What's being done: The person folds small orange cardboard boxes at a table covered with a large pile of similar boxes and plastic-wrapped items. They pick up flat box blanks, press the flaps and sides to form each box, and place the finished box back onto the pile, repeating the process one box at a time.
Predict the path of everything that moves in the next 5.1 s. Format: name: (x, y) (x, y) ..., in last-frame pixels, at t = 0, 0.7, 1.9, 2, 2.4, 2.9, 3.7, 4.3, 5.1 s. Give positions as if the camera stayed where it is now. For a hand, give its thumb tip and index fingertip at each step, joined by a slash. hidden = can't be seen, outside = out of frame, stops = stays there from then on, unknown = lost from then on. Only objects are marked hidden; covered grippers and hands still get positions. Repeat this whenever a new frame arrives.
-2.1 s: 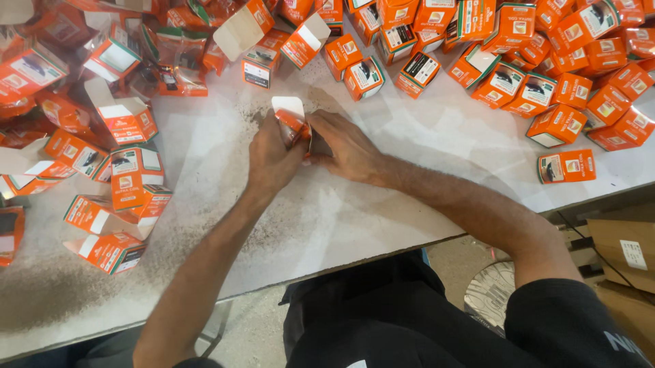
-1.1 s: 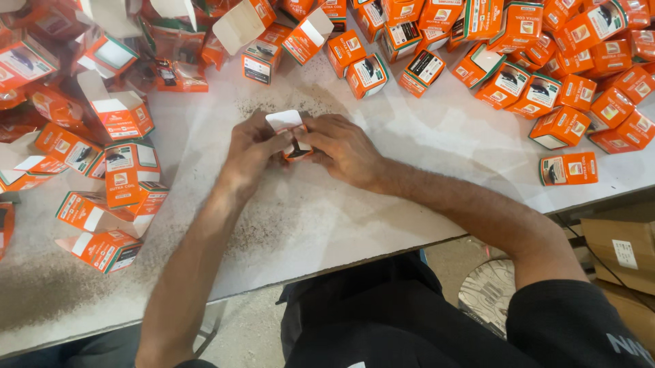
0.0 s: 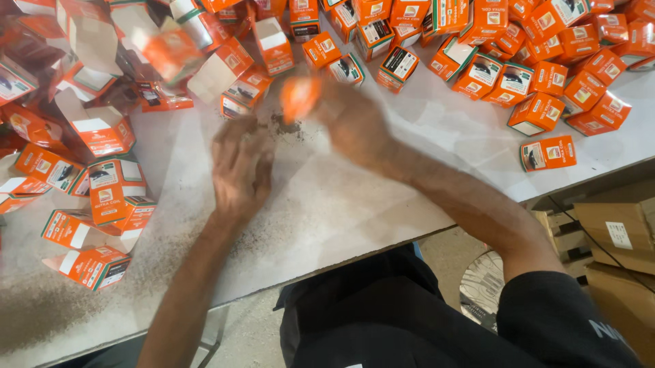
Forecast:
small orange cardboard box: (222, 70) (282, 143) (276, 139) (277, 143) (271, 145) (276, 141) (273, 128) hidden hidden
orange plastic-wrapped packet: (164, 97) (164, 97) (278, 141) (280, 142) (270, 146) hidden hidden hidden hidden
small orange cardboard box: (273, 46) (273, 46) (273, 46) (273, 46) (273, 46) (273, 46) (273, 46) (282, 108) (276, 117)
left hand: (267, 148)/(265, 129) (198, 117)/(199, 115) (278, 150)/(277, 138) (278, 144)/(275, 137) (271, 138)/(268, 127) (269, 140)/(270, 128) (270, 153)/(268, 138) (271, 108)/(244, 59) (171, 72)/(169, 57)
right hand: (316, 112)/(303, 96) (283, 168)/(280, 125) (296, 165)/(282, 122) (294, 166)/(283, 123) (294, 164)/(281, 129) (295, 157)/(282, 134) (304, 131)/(281, 125) (296, 141)/(298, 83) (285, 149)/(292, 107)

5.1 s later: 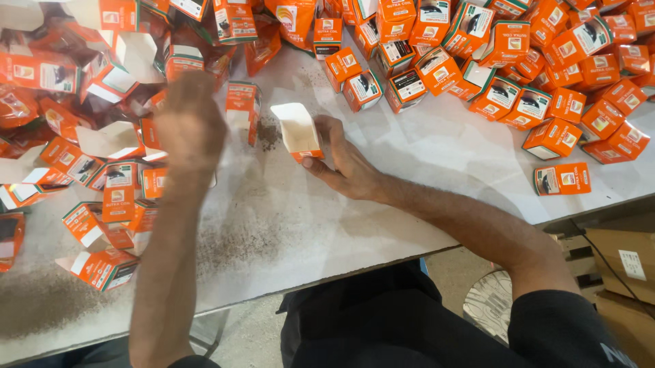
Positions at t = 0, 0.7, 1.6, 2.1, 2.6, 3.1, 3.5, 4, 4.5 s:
small orange cardboard box: (300, 135) (295, 151) (293, 149) (294, 151) (298, 153) (299, 138) (433, 82) stops
orange plastic-wrapped packet: hidden (252, 164) (293, 150) hidden hidden hidden hidden hidden hidden
small orange cardboard box: (242, 108) (242, 108) (242, 108) (242, 108) (242, 108) (242, 108) (275, 61) (320, 122) (299, 131)
orange plastic-wrapped packet: (292, 18) (292, 18) (292, 18) (292, 18) (292, 18) (292, 18) (292, 18) (296, 83) (300, 148)
left hand: (200, 83)/(199, 69) (258, 167)/(239, 141) (297, 145)/(286, 139) (286, 148)/(286, 143) (300, 169)/(294, 154) (267, 142)/(268, 124) (246, 69)/(248, 66) (300, 37)/(299, 9) (289, 157)/(294, 144)
right hand: (304, 163)/(313, 123) (307, 174)/(306, 135) (311, 171)/(309, 127) (311, 171)/(299, 148) (312, 169)/(312, 137) (319, 146)/(305, 136) (309, 140)/(339, 81) (313, 146)/(319, 104) (309, 158)/(302, 120)

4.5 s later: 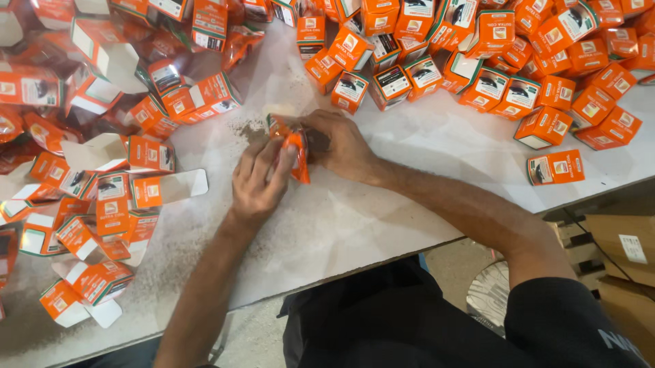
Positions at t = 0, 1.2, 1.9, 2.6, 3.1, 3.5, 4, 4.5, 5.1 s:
small orange cardboard box: (288, 133) (290, 129) (288, 140) (283, 136) (292, 146) (295, 145) (358, 43) (419, 55) (419, 55)
orange plastic-wrapped packet: (293, 149) (296, 136) (291, 147) (282, 143) hidden hidden hidden hidden hidden
small orange cardboard box: (212, 96) (212, 96) (212, 96) (212, 96) (212, 96) (212, 96) (225, 98) (304, 114) (289, 143)
orange plastic-wrapped packet: (241, 46) (241, 46) (241, 46) (241, 46) (241, 46) (241, 46) (241, 46) (255, 56) (272, 159)
left hand: (282, 159)/(286, 146) (298, 121)/(280, 105) (282, 134)/(287, 125) (294, 146)/(283, 126) (290, 154)/(290, 136) (296, 156)/(291, 147) (239, 122)/(218, 88) (258, 74)/(257, 45) (273, 160)/(260, 154)
right hand: (303, 159)/(294, 121) (296, 162)/(297, 121) (297, 167)/(293, 122) (308, 159)/(292, 127) (305, 160)/(306, 141) (302, 160)/(305, 135) (324, 107)/(338, 73) (309, 143)/(312, 95) (302, 163)/(297, 130)

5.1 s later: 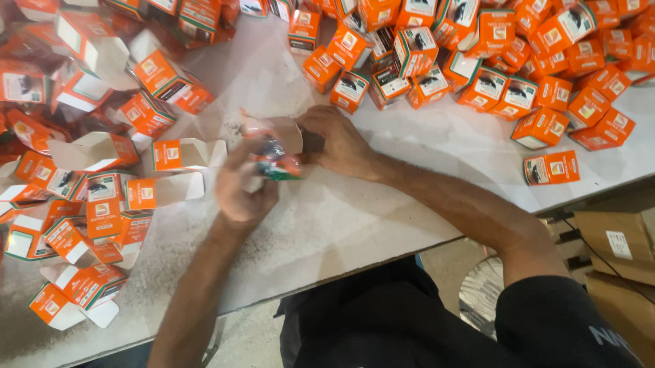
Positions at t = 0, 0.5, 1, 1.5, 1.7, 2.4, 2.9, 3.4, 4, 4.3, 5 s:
orange plastic-wrapped packet: (270, 153) (289, 139) (273, 134) hidden hidden hidden hidden hidden hidden hidden hidden
small orange cardboard box: hidden hidden (191, 91) (191, 91) (191, 91) (191, 91) (213, 87) (287, 127) (285, 134) (284, 139) (280, 134)
orange plastic-wrapped packet: hidden hidden hidden hidden hidden hidden hidden hidden (253, 142) (291, 142) (284, 135)
left hand: (270, 155)/(257, 148) (291, 135)/(288, 120) (280, 135)/(280, 121) (286, 131)/(285, 125) (292, 152)/(290, 130) (289, 169)/(289, 150) (225, 81)/(197, 59) (183, 49)/(164, 21) (252, 140)/(228, 123) (296, 153)/(283, 129) (281, 133)/(267, 114)
right hand: (298, 158)/(293, 125) (303, 159)/(294, 123) (302, 156)/(284, 128) (306, 154)/(299, 123) (309, 156)/(302, 117) (299, 163)/(285, 131) (294, 158)/(294, 113) (293, 151)/(297, 104) (289, 159)/(289, 124) stops

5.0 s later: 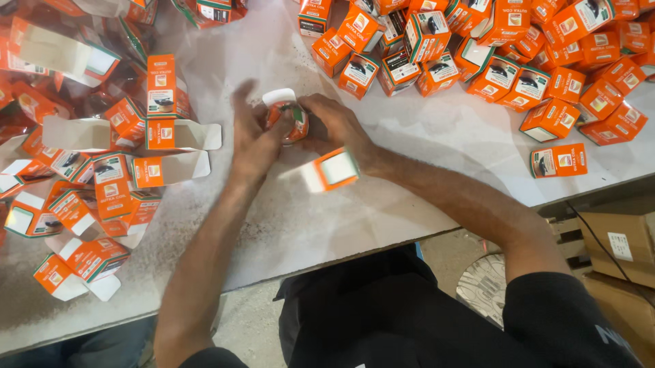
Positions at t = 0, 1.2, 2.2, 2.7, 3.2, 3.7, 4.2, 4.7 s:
small orange cardboard box: (286, 118) (291, 128) (273, 134) hidden hidden hidden hidden hidden
small orange cardboard box: (330, 171) (330, 171) (313, 130) (305, 108) (297, 118) (291, 113) (290, 124) (292, 125)
orange plastic-wrapped packet: hidden hidden hidden hidden (164, 43) (296, 124) (292, 124) hidden
left hand: (287, 117)/(273, 98) (292, 142)/(286, 119) (293, 140)/(278, 123) (217, 28)/(220, 4) (192, 59)/(174, 23) (299, 140)/(295, 115) (289, 121)/(282, 105) (287, 125)/(286, 115)
right hand: (298, 150)/(297, 105) (307, 138)/(308, 110) (309, 166)/(293, 110) (310, 130)/(310, 89) (304, 143)/(305, 102) (314, 142)/(306, 109) (307, 146)/(303, 106) (307, 146)/(299, 123)

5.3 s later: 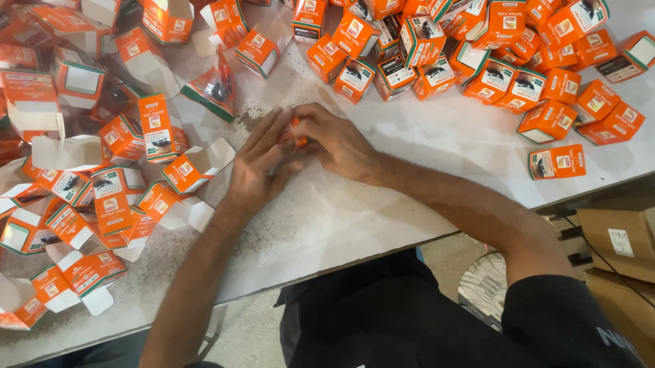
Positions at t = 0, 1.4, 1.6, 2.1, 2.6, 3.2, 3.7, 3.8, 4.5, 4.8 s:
small orange cardboard box: (260, 50) (299, 125) (287, 121) (285, 124) (285, 125) (293, 128) (293, 128) (294, 130) outside hidden
orange plastic-wrapped packet: (212, 90) (287, 133) (290, 124) (290, 126) (284, 130) hidden hidden hidden hidden hidden
small orange cardboard box: (190, 170) (190, 170) (190, 170) (190, 170) (190, 170) (190, 170) (190, 170) (190, 170) (186, 155) (293, 112)
left hand: (302, 161)/(293, 141) (291, 139)/(279, 127) (286, 131)/(282, 119) (290, 119)/(287, 109) (271, 124)/(278, 123) (290, 145)/(288, 123) (288, 149)/(289, 138) (290, 144)/(288, 136) (213, 163)/(185, 137) (228, 138)/(216, 109)
right hand: (306, 150)/(295, 133) (304, 145)/(297, 108) (307, 149)/(295, 109) (303, 148)/(301, 104) (305, 146)/(292, 120) (306, 145)/(299, 113) (307, 145)/(295, 126) (307, 144)/(295, 127) (299, 139)/(296, 101) (294, 138)/(298, 97)

